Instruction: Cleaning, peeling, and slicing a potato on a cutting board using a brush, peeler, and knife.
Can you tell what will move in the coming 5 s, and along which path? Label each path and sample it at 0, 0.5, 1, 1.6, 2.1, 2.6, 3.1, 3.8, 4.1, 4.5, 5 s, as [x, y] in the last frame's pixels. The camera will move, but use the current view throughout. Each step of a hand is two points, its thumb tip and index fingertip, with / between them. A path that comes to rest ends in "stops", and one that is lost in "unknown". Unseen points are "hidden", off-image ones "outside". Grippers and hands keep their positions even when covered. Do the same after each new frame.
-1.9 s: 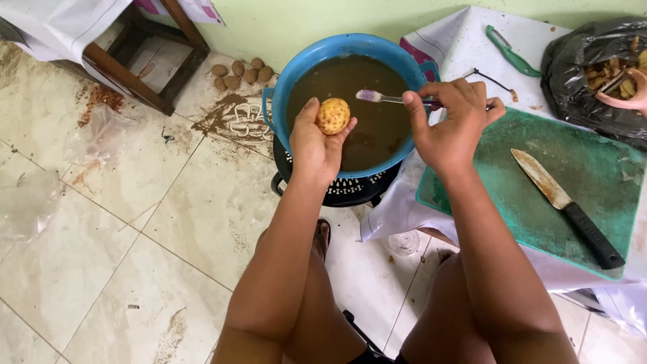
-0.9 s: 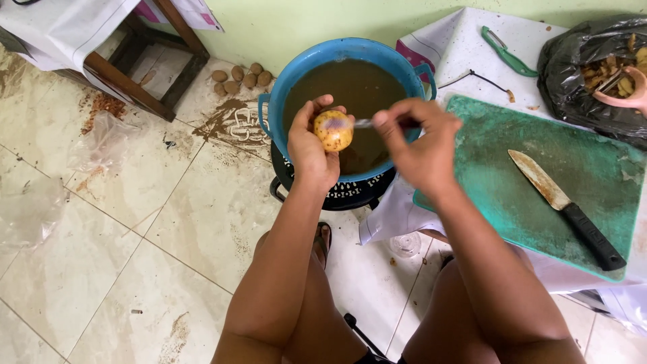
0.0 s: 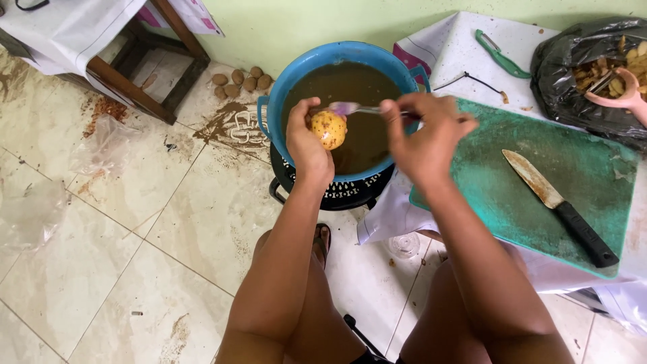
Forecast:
purple toothbrush: [394, 111] [393, 123] [384, 118] [404, 117] [419, 101] [376, 123] [374, 125] [379, 120] [403, 117] [424, 98] [393, 114]
left hand: [304, 105]/[315, 101] [308, 92]/[321, 101] [299, 100]/[317, 103] [296, 90]/[323, 101] [316, 98]/[332, 102] [322, 107]/[340, 110] [320, 110]/[340, 109] [320, 113]/[340, 111] [317, 98]/[336, 113] [312, 100]/[338, 110] [323, 105]/[348, 112]
right hand: [386, 99]/[394, 108] [381, 120]/[394, 122] [374, 109]/[380, 118] [387, 111]/[401, 116] [416, 87]/[422, 101] [369, 112]/[373, 122] [368, 114]/[371, 124] [371, 112]/[374, 119] [387, 112]/[398, 114] [419, 85]/[427, 100] [385, 101]/[390, 109]

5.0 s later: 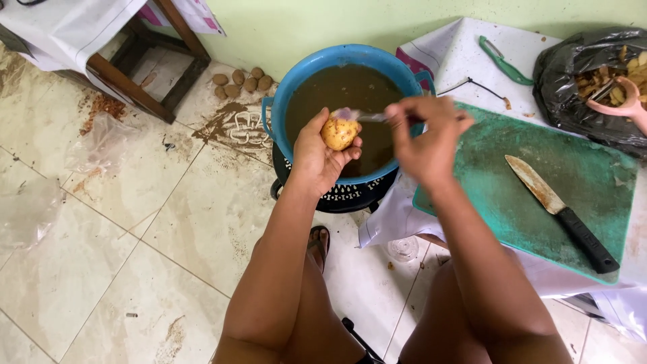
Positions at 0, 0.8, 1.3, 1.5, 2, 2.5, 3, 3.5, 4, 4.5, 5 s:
yellow potato: [340, 131] [332, 126] [331, 123] [320, 121] [330, 121] [329, 122] [326, 123] [328, 123] [320, 114] [323, 115] [315, 123]
purple toothbrush: [396, 117] [376, 128] [414, 107] [406, 123] [408, 111] [374, 131] [400, 117] [402, 114] [412, 108] [407, 118] [398, 140]
left hand: [326, 107]/[351, 114] [319, 104]/[345, 112] [321, 95]/[342, 113] [298, 93]/[330, 112] [316, 97]/[336, 114] [311, 102]/[331, 119] [314, 105]/[339, 122] [320, 92]/[339, 116] [306, 89]/[331, 104] [307, 86]/[316, 99] [299, 96]/[317, 105]
right hand: [389, 104]/[393, 112] [368, 116]/[372, 126] [412, 95]/[412, 108] [395, 113]/[403, 118] [404, 98]/[407, 109] [365, 118]/[368, 125] [396, 104]/[395, 113] [401, 101]/[400, 112] [414, 95]/[411, 108] [396, 104]/[405, 114] [380, 138]/[386, 135]

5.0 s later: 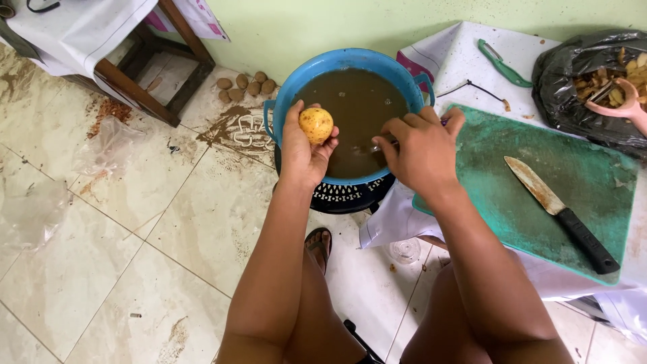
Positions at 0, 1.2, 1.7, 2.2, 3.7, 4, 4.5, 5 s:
yellow potato: [315, 124] [323, 120] [329, 130] [324, 128] [327, 126] [358, 145] [359, 157] [434, 96]
purple toothbrush: [396, 141] [398, 135] [379, 132] [381, 124] [410, 143] [418, 151] [418, 165] [484, 155]
left hand: [300, 98]/[317, 107] [310, 97]/[325, 111] [318, 96]/[330, 111] [314, 103]/[322, 111] [346, 138]/[304, 79] [376, 159]/[343, 91] [370, 176]/[366, 115] [468, 89]/[409, 59]
right hand: [379, 139]/[385, 136] [390, 128]/[398, 131] [372, 122]/[378, 129] [381, 113]/[384, 122] [432, 146]/[432, 137] [440, 159]/[435, 149] [432, 167]/[430, 156] [484, 168]/[487, 140]

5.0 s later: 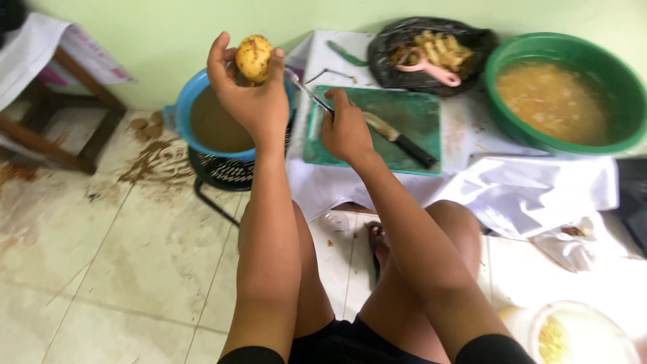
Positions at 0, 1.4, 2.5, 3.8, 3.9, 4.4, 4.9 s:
yellow potato: [255, 59] [358, 89] [351, 106] [339, 107] [333, 105] [335, 108] [360, 113]
purple toothbrush: [318, 101] [483, 127] [484, 139] stops
pink peeler: [428, 67] [428, 67] [423, 62] [440, 74] [417, 97] [430, 112] [404, 119]
black-handled knife: [398, 139] [398, 139] [398, 139] [398, 139] [398, 139] [430, 126] [439, 121]
left hand: [276, 52]/[226, 36] [350, 68]/[358, 84] [347, 88]/[353, 91] [332, 91]/[338, 92] [325, 87]/[333, 90] [322, 91]/[333, 103] [346, 92]/[363, 109]
right hand: [332, 116]/[328, 97] [480, 149]/[491, 145] [436, 80]/[437, 66] [420, 79]/[434, 96] [396, 120]/[418, 113] [427, 133]/[443, 128] [393, 125]/[405, 110]

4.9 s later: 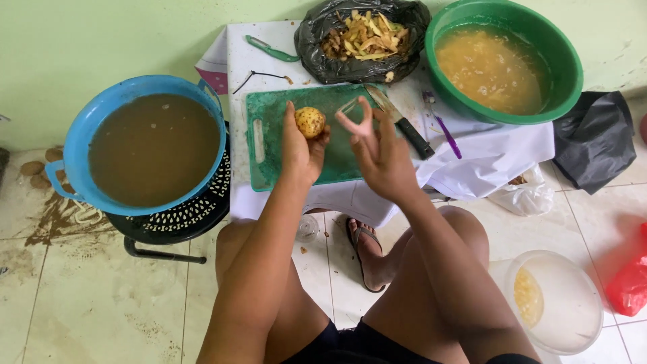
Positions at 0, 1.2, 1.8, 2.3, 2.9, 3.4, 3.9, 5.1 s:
yellow potato: [309, 122] [314, 124] [317, 123] [324, 123] [321, 121] [318, 115] [324, 115] [319, 112]
pink peeler: [362, 126] [328, 139] [333, 137] [335, 133] [331, 132] [332, 129] [340, 129] [328, 127]
left hand: [289, 102]/[311, 116] [304, 119]/[326, 120] [305, 116]/[327, 119] [308, 118]/[327, 128] [308, 107]/[328, 115] [306, 99]/[326, 108] [314, 103]/[322, 103] [310, 99]/[323, 109]
right hand: [354, 139]/[362, 118] [331, 154]/[329, 142] [332, 149]/[332, 138] [339, 147]/[336, 138] [332, 145]/[330, 134] [330, 141]/[328, 132] [341, 141]/[339, 140] [331, 138]/[333, 148]

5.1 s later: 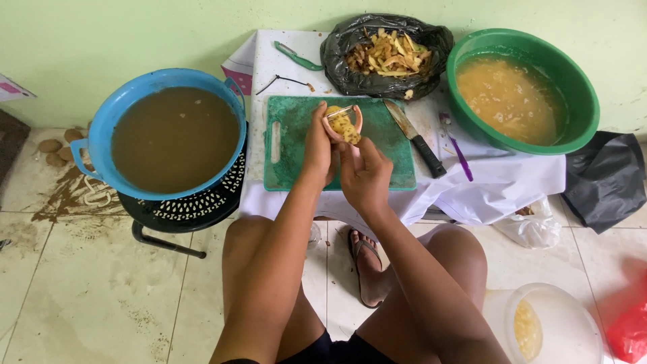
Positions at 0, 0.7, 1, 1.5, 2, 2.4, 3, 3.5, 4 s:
yellow potato: [337, 119] [336, 120] [341, 122] [315, 116] [318, 115] [319, 117] [324, 113] [318, 112] [331, 115]
pink peeler: [347, 132] [350, 129] [347, 127] [360, 129] [362, 127] [367, 134] [395, 127] [347, 136] [345, 135]
left hand: [331, 106]/[341, 117] [322, 105]/[332, 121] [326, 105]/[330, 123] [303, 98]/[334, 122] [300, 96]/[331, 108] [299, 99]/[331, 108] [305, 98]/[332, 101] [307, 107]/[329, 103] [321, 108]/[345, 99]
right hand: [347, 145]/[348, 155] [351, 134]/[352, 152] [352, 134]/[347, 132] [366, 127]/[358, 132] [367, 132]/[362, 134] [379, 133]/[366, 136] [405, 128]/[391, 128] [348, 152]/[353, 139] [345, 150]/[347, 143]

